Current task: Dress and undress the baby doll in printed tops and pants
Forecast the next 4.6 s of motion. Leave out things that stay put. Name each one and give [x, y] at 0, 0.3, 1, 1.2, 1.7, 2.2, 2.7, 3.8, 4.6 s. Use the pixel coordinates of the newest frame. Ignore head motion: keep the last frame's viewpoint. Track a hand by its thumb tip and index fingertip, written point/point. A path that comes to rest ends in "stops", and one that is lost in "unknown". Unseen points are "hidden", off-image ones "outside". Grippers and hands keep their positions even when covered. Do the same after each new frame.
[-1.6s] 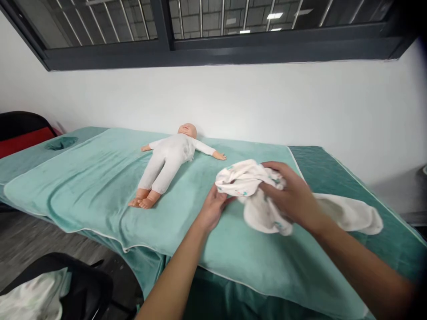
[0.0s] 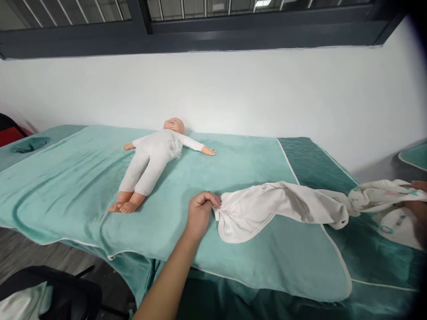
plain white baby top: [277, 204] [278, 203] [269, 208] [269, 210] [253, 198] [259, 184] [280, 198] [236, 202] [236, 184]
white baby garment with teal print: hidden hidden hidden [382, 235] [391, 231] stops
left hand: [215, 203]/[218, 206] [225, 191]/[227, 187] [218, 184]/[220, 178] [226, 192]/[227, 182] [215, 165]/[225, 163] [205, 169]/[206, 166] [201, 158]/[189, 156] [219, 175]/[213, 166] [224, 162]/[216, 151]

